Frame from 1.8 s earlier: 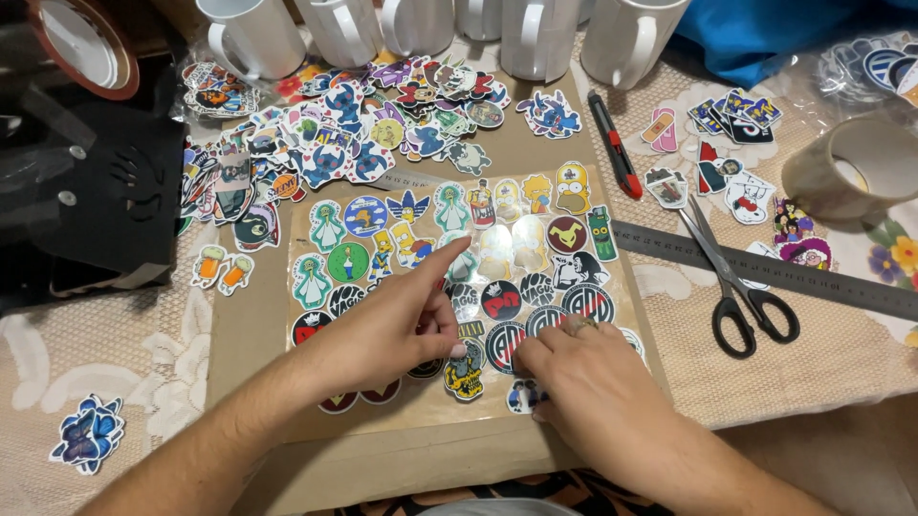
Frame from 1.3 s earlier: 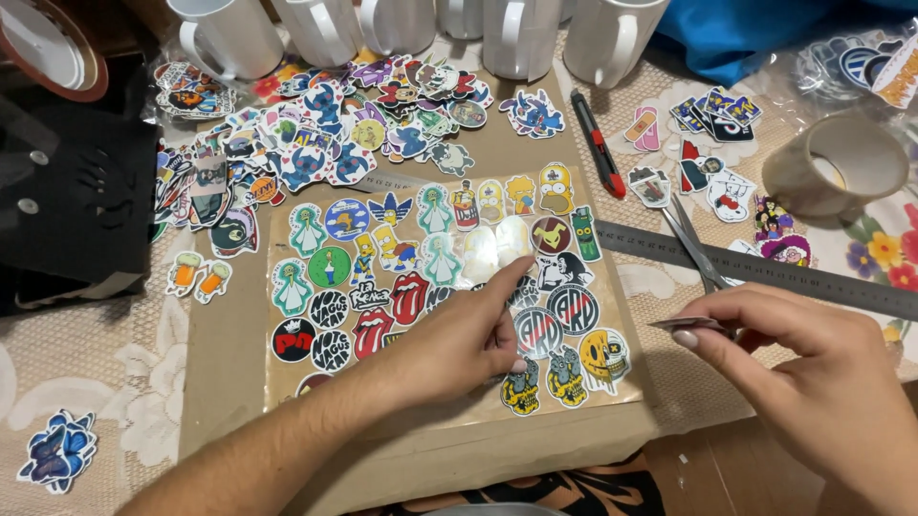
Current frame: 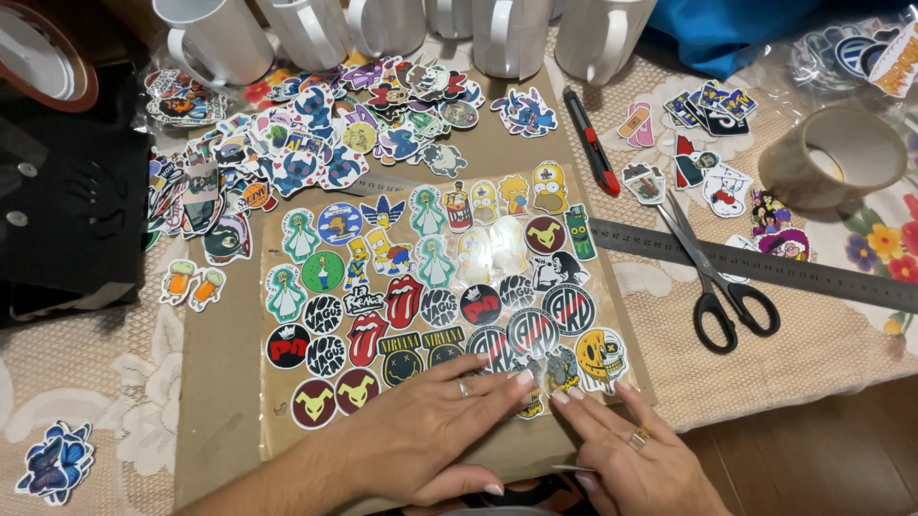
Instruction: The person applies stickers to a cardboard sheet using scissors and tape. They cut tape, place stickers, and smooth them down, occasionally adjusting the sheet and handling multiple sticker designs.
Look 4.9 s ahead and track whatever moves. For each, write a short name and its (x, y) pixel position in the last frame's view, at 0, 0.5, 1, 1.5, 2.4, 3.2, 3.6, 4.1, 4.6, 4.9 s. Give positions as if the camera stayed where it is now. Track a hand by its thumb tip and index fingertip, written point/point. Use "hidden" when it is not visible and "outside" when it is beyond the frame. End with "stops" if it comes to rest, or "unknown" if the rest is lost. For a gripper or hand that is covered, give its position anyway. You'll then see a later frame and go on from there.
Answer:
white sticker with small dark-haired figures: (575, 469) (569, 455) (607, 395) (459, 406) hidden hidden hidden hidden hidden hidden
large pile of assorted stickers: (316, 135) (316, 135) (316, 135) (316, 135) (336, 188) (337, 194) (361, 191) (360, 179) (350, 185) (334, 184)
left hand: (500, 484)/(521, 385) (504, 500)/(524, 378) (490, 503)/(513, 372) (318, 351)/(267, 248) (150, 370)/(26, 353) (121, 396)/outside (140, 393)/outside (136, 397)/outside (145, 393)/outside (154, 389)/outside
right hand: (581, 464)/(585, 461) (568, 460)/(571, 448) (629, 403)/(634, 390) (502, 393)/(491, 382) (379, 210)/(372, 185) (294, 164)/(291, 161) (364, 185)/(346, 178) (275, 217)/(259, 203) (327, 231)/(307, 222) (279, 220)/(278, 207)

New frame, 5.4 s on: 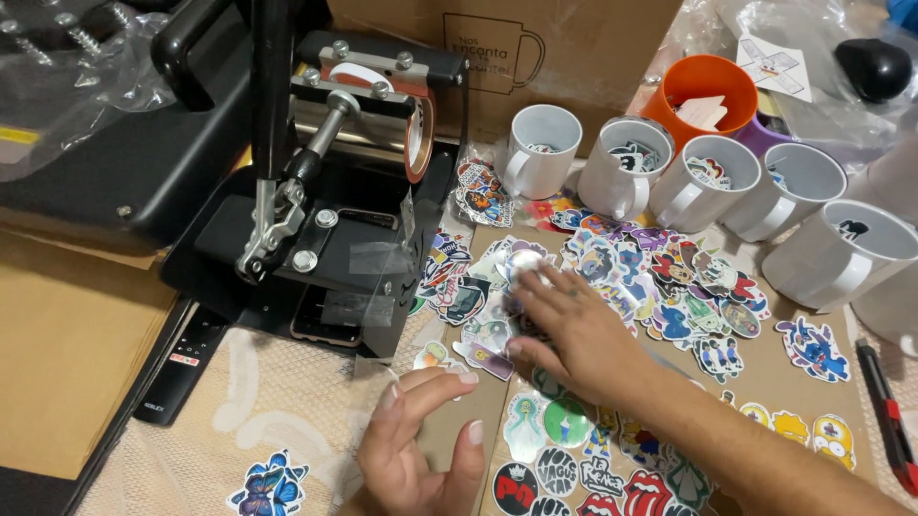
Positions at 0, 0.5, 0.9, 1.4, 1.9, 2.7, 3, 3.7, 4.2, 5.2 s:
strip of clear tape: (376, 367) (380, 362) (389, 359) (399, 356) (394, 344) (366, 327) (364, 330) (343, 328) (346, 335) (364, 310)
large pile of assorted stickers: (588, 287) (597, 289) (608, 283) (610, 285) (610, 282) (610, 274) (605, 279) (609, 277) (604, 326) (604, 326)
left hand: (472, 428)/(391, 394) (476, 422)/(401, 387) (482, 423)/(407, 389) (491, 418)/(420, 383) (490, 407)/(420, 369) (476, 395)/(397, 357) (473, 393)/(393, 354) (468, 391)/(383, 356) (464, 401)/(375, 368) (475, 393)/(396, 347)
right hand: (511, 353)/(511, 295) (505, 371)/(491, 325) (527, 302)/(537, 250) (504, 348)/(519, 312) (493, 337)/(523, 304) (538, 281)/(530, 257) (504, 329)/(502, 313) (494, 292)/(480, 271) outside outside

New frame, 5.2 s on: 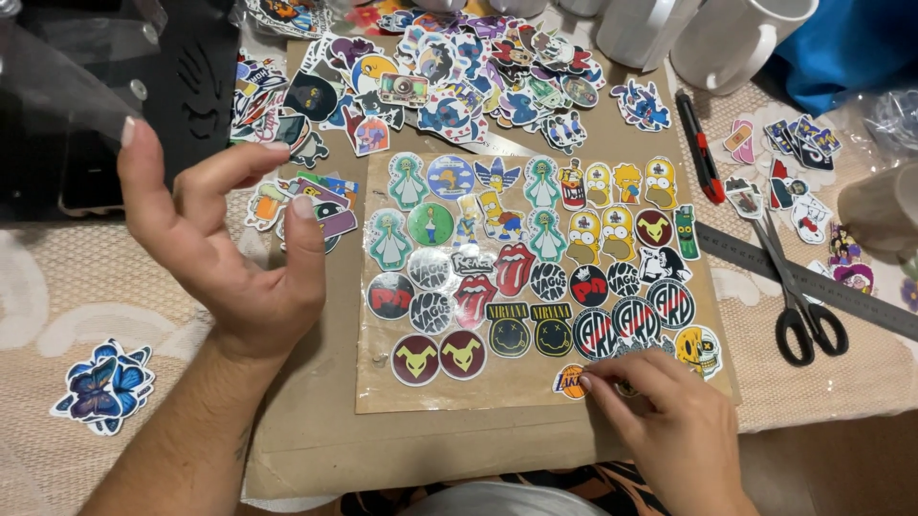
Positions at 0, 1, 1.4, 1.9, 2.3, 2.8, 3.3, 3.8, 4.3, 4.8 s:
black-handled scissors: (792, 291) (792, 291) (792, 291) (792, 291) (792, 291) (792, 291) (792, 291) (792, 291) (792, 291) (775, 274)
strip of clear tape: (69, 89) (129, 156) (140, 158) (144, 155) (143, 158) (143, 155) (142, 155) (144, 162) (129, 163) hidden
large pile of assorted stickers: (416, 92) (424, 91) (430, 90) (435, 99) (436, 99) (429, 100) (425, 105) (423, 101) (423, 94) (364, 67)
left hand: (296, 198)/(144, 136) (280, 225)/(157, 173) (292, 226)/(173, 176) (297, 225)/(179, 175) (300, 227)/(176, 179) (301, 227)/(178, 179) (302, 227)/(177, 178) (300, 233)/(178, 186) (298, 232)/(170, 184) (319, 219)/(309, 206)
right hand: (592, 378)/(594, 378) (340, 193)/(344, 127) (369, 165)/(381, 94) (382, 157)/(419, 90) (406, 147)/(445, 79) (480, 126)/(477, 104) (553, 104)/(539, 44) (534, 124)/(519, 67) (486, 156)/(492, 96) (710, 87)/(712, 34)

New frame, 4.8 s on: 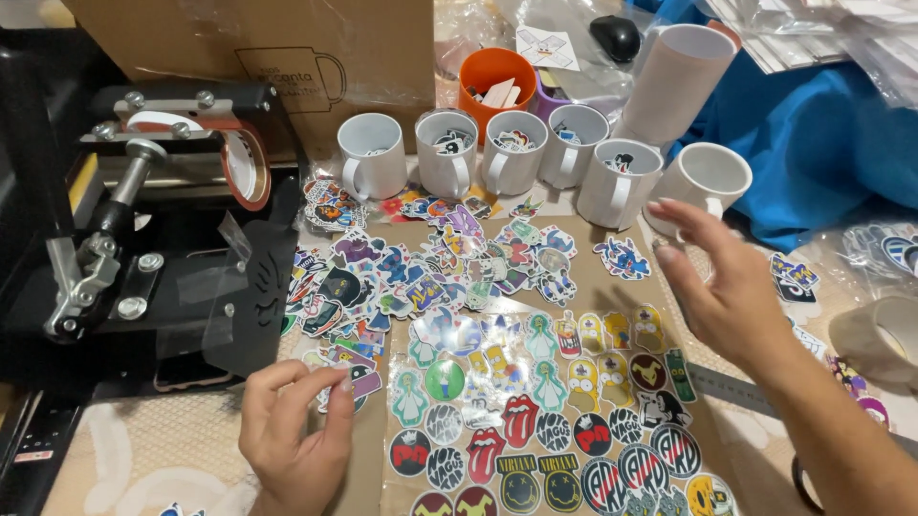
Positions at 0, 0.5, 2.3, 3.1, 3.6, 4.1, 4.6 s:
black-handled scissors: (758, 396) (753, 391) hidden hidden (615, 512) (622, 501) (693, 385)
strip of clear tape: hidden hidden hidden hidden (555, 479) (569, 463) (534, 449)
left hand: (341, 378)/(334, 369) (378, 394)/(377, 389) (532, 499)/(518, 497) (528, 491)/(516, 489) (536, 471)/(487, 355) (544, 463)/(509, 368) (517, 460)/(469, 378)
right hand: (658, 252)/(653, 209) (736, 411)/(735, 384) unknown

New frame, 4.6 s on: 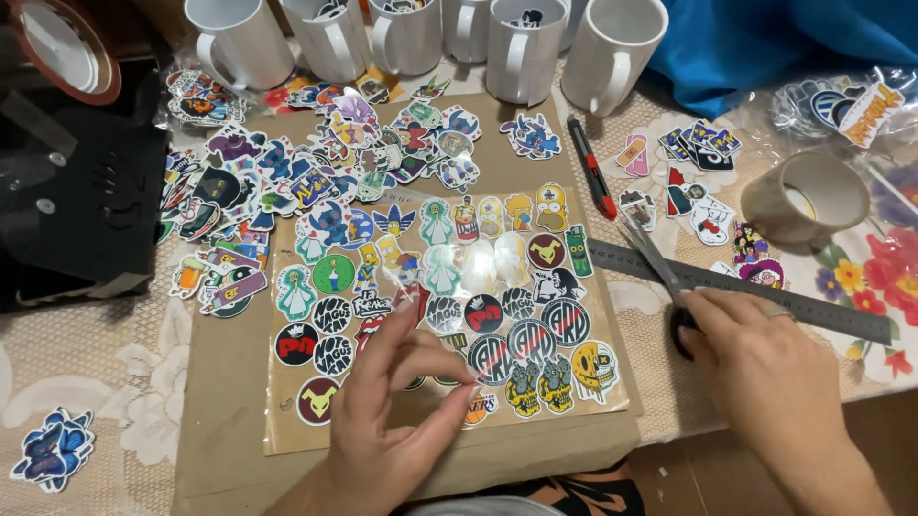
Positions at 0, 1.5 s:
black-handled scissors: (674, 292) (698, 300)
strip of clear tape: (488, 376) (563, 374)
orange Lakers sticker: (478, 407) (563, 372)
left hand: (473, 387)/(406, 303) (549, 382)/(476, 280)
right hand: (690, 337)/(689, 301) (597, 368)/(583, 373)

